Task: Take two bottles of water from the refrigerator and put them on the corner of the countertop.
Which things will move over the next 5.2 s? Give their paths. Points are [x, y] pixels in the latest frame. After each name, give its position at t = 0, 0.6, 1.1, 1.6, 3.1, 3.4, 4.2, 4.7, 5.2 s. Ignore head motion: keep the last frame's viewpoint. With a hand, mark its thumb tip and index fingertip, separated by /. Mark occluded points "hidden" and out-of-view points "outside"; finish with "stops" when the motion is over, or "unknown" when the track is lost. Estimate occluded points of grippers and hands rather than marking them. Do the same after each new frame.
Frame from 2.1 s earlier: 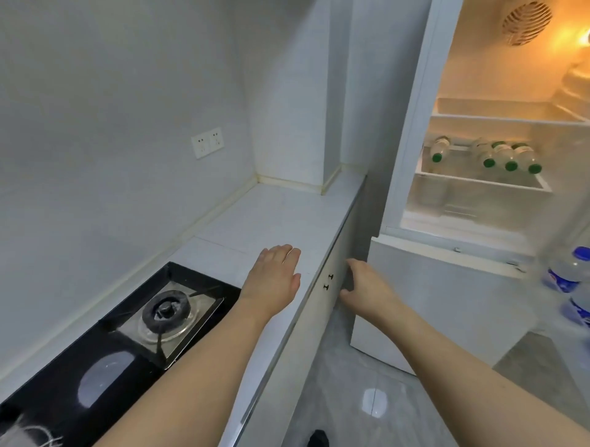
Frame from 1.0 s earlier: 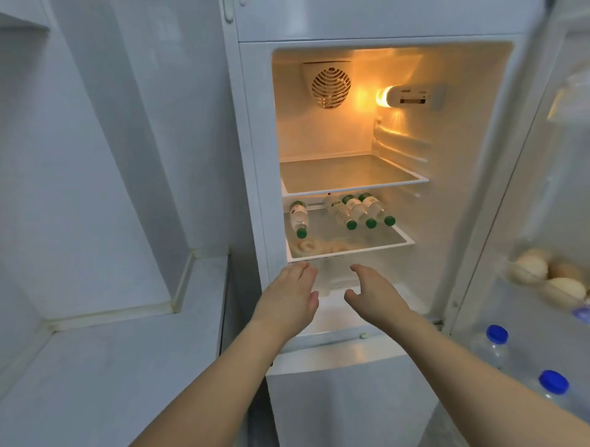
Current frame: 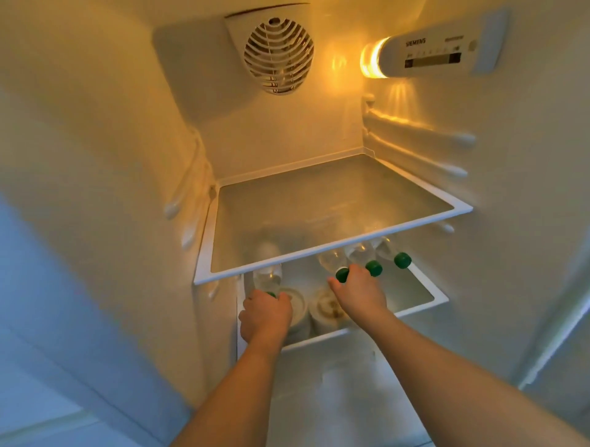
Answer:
green-capped water bottle with green and white label: [267, 276] [275, 277] [284, 314] [287, 332] hidden hidden hidden hidden hidden
green-capped clear water bottle without label: [334, 262] [345, 262] [364, 296] [359, 316] hidden hidden hidden hidden hidden
left hand: [279, 292]/[261, 298] [284, 286]/[274, 301] [282, 278]/[265, 283] [276, 280]/[279, 282] unknown
right hand: [330, 276]/[346, 275] [346, 271]/[354, 253] [366, 252]/[379, 257] [362, 256]/[370, 271] unknown

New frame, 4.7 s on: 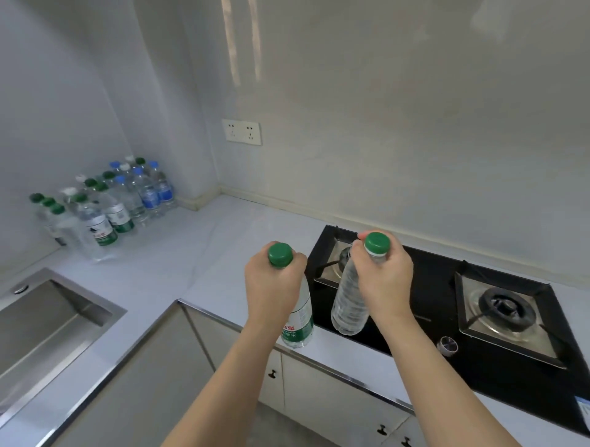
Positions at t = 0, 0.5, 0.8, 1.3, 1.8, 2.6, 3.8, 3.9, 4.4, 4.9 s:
green-capped water bottle with green and white label: [294, 307] [255, 251] [246, 215] [216, 203] [167, 193] [150, 186] [159, 199] [160, 200] [157, 195] [157, 195]
green-capped clear water bottle without label: [355, 293] [299, 237] [284, 205] [250, 194] [199, 193] [171, 188] stops
left hand: [299, 259]/[291, 266] [258, 219]/[252, 224] [248, 190]/[244, 194] [217, 183]/[215, 187] [172, 183]/[167, 188] [157, 182]/[153, 185] [167, 206]/[161, 210] [167, 207]/[161, 211] [178, 199]/[168, 202] [250, 191]/[246, 181]
right hand: [355, 243]/[357, 236] [297, 199]/[298, 194] [284, 174]/[284, 169] [245, 168]/[248, 171] [188, 172]/[194, 175] [160, 178]/[163, 176] [161, 162]/[165, 178] [165, 163]/[171, 181] [197, 184]/[211, 187] [269, 199]/[281, 193]

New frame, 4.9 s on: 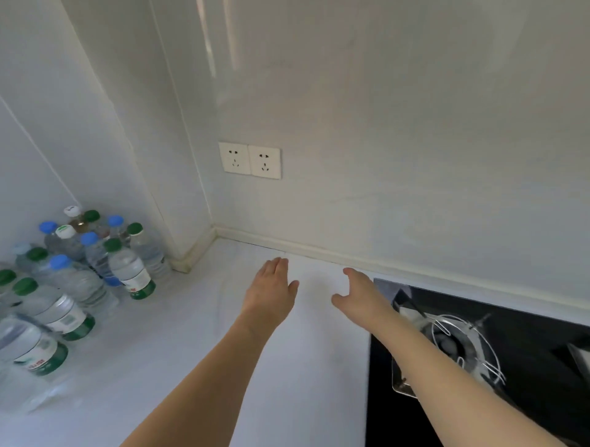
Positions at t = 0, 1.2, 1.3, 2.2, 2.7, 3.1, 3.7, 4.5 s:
left hand: [294, 275]/[281, 252] outside outside unknown
right hand: [334, 293]/[344, 272] outside outside unknown

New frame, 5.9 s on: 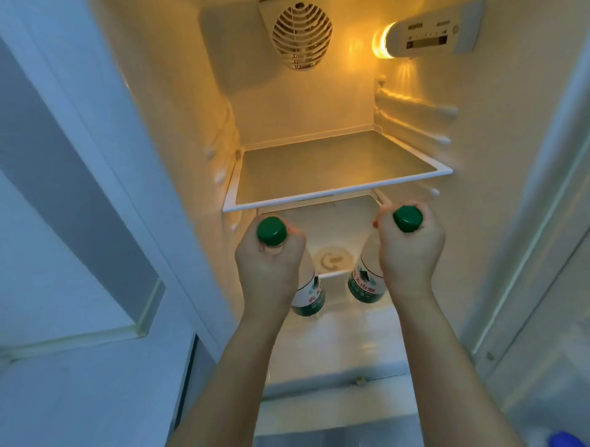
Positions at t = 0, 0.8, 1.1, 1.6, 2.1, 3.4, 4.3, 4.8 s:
green-capped water bottle with green and white label: [297, 277] outside outside hidden hidden hidden hidden hidden
green-capped water bottle with green and white label: [376, 265] outside outside outside hidden hidden hidden hidden
left hand: [294, 232]/[289, 237] outside outside unknown
right hand: [386, 208]/[387, 215] [156, 421]/[172, 434] outside outside unknown

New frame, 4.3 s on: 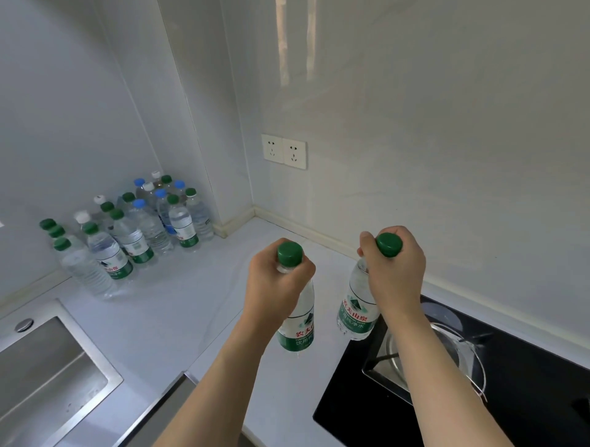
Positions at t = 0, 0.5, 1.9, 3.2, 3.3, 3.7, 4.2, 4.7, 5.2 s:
green-capped water bottle with green and white label: [295, 307] [203, 261] [116, 234] [130, 247] [131, 246] [133, 239] [134, 241] stops
green-capped water bottle with green and white label: [363, 297] [266, 250] [153, 225] [158, 236] stops
left hand: [306, 263]/[299, 266] [220, 230]/[219, 232] [134, 231]/[128, 228] [147, 255]/[136, 251] [148, 253]/[138, 250] [151, 249]/[138, 244] [149, 253]/[133, 250] [195, 244]/[190, 233] [302, 244]/[306, 225]
right hand: [366, 232]/[375, 245] [266, 204]/[272, 212] [141, 207]/[149, 206] [145, 222]/[161, 222] [144, 221]/[161, 221] [144, 217]/[162, 219] [149, 224]/[167, 216] [214, 242]/[227, 227] [328, 269]/[348, 251]

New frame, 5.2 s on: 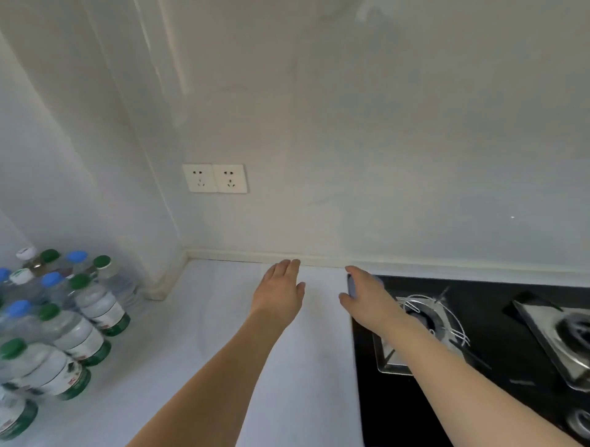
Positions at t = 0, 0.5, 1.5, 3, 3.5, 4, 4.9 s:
left hand: [301, 276]/[294, 253] [464, 294]/[463, 270] outside unknown
right hand: [341, 292]/[348, 266] [519, 328]/[534, 300] unknown

